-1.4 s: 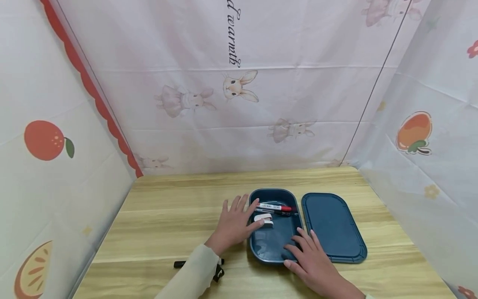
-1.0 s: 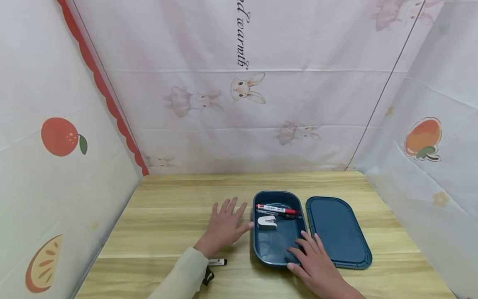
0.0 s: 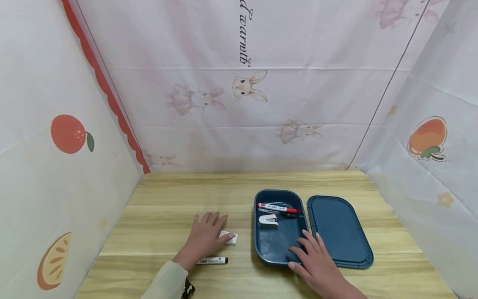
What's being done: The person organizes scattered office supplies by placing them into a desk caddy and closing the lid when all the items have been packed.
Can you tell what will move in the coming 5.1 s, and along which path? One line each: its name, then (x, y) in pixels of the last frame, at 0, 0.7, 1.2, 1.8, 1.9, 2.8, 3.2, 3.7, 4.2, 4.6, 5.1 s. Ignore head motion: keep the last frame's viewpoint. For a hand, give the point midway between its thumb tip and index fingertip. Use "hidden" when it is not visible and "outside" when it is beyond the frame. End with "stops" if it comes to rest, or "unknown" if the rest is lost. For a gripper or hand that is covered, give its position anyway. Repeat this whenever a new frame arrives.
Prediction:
small white box: (229, 238) (228, 237) (227, 238) (227, 236) (228, 235) (246, 213) (261, 213) (275, 215) (286, 218) (291, 223) (290, 224)
left hand: (227, 224) (225, 234) (223, 235) (221, 235) (222, 233) (239, 215) (254, 213) (267, 214) (279, 218) (285, 223) (283, 225)

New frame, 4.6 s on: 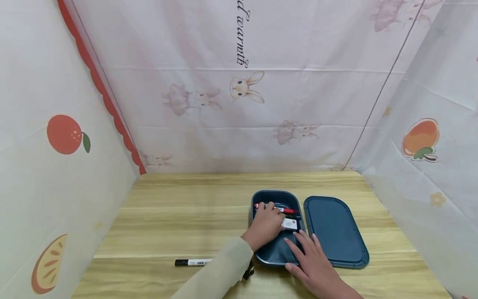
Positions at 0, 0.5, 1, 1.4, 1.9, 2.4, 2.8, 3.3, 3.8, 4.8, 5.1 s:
left hand: (282, 223) (280, 225) (276, 225) (277, 223) (287, 220) (270, 213) (244, 210) (217, 220) (203, 233) (191, 258) (189, 261)

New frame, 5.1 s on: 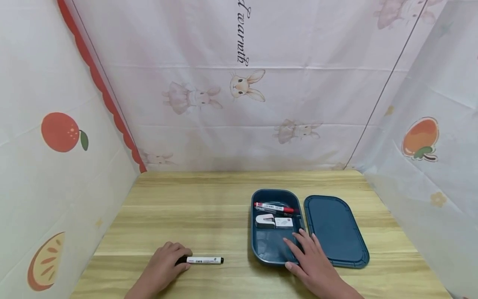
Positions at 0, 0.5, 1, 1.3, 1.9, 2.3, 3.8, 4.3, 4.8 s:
black-capped white marker: (200, 260) (202, 260) (211, 248) (220, 240) (239, 224) (254, 222) (273, 223) (274, 227) (275, 229)
left hand: (189, 260) (189, 262) (197, 253) (206, 244) (222, 228) (239, 225) (264, 223) (266, 227) (265, 227)

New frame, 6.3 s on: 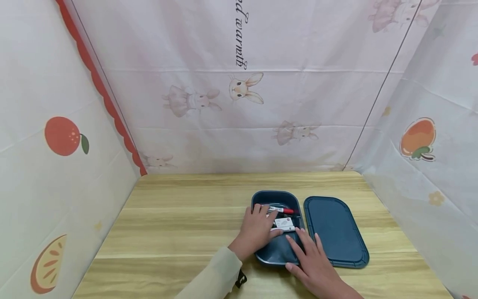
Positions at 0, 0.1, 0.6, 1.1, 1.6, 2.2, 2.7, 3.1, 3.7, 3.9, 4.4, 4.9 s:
left hand: (277, 221) (279, 221) (289, 217) (309, 221) (330, 233) (334, 247) (332, 249) (329, 247) (328, 248) (329, 247) (329, 246) (326, 237)
right hand: (282, 249) (282, 249) (291, 239) (310, 214) (322, 205) (331, 202) (333, 200) (332, 199) (334, 200) (333, 200) (336, 200) (344, 197)

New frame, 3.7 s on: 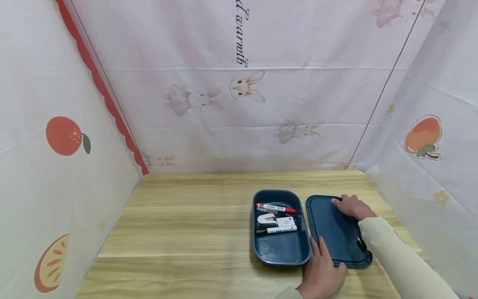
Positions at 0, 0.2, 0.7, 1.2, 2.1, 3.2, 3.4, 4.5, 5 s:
dark blue plastic lid: (338, 230) (338, 230) (340, 231) (342, 227) (353, 228) (325, 220) (318, 219) (284, 217) (286, 216)
left hand: (330, 248) (331, 247) (331, 246) (328, 237) (331, 238) (294, 234) (286, 232) (251, 228) (250, 229)
right hand: (336, 199) (335, 200) (339, 199) (347, 196) (360, 196) (333, 184) (327, 183) (298, 182) (299, 180)

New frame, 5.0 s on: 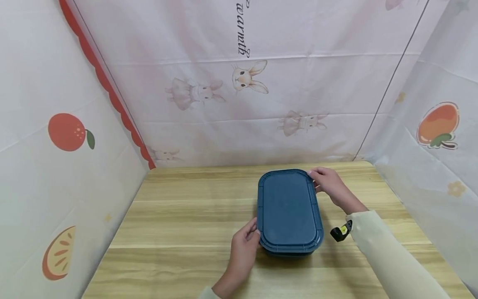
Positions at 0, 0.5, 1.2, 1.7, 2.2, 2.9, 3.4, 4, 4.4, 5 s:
dark blue plastic lid: (289, 209) (303, 206) (301, 204) (290, 205) (289, 206) (284, 218) (287, 220) (285, 216) (286, 217) (288, 219)
left hand: (254, 223) (269, 223) (284, 228) (286, 234) (283, 235) (256, 246) (260, 252) (260, 245) stops

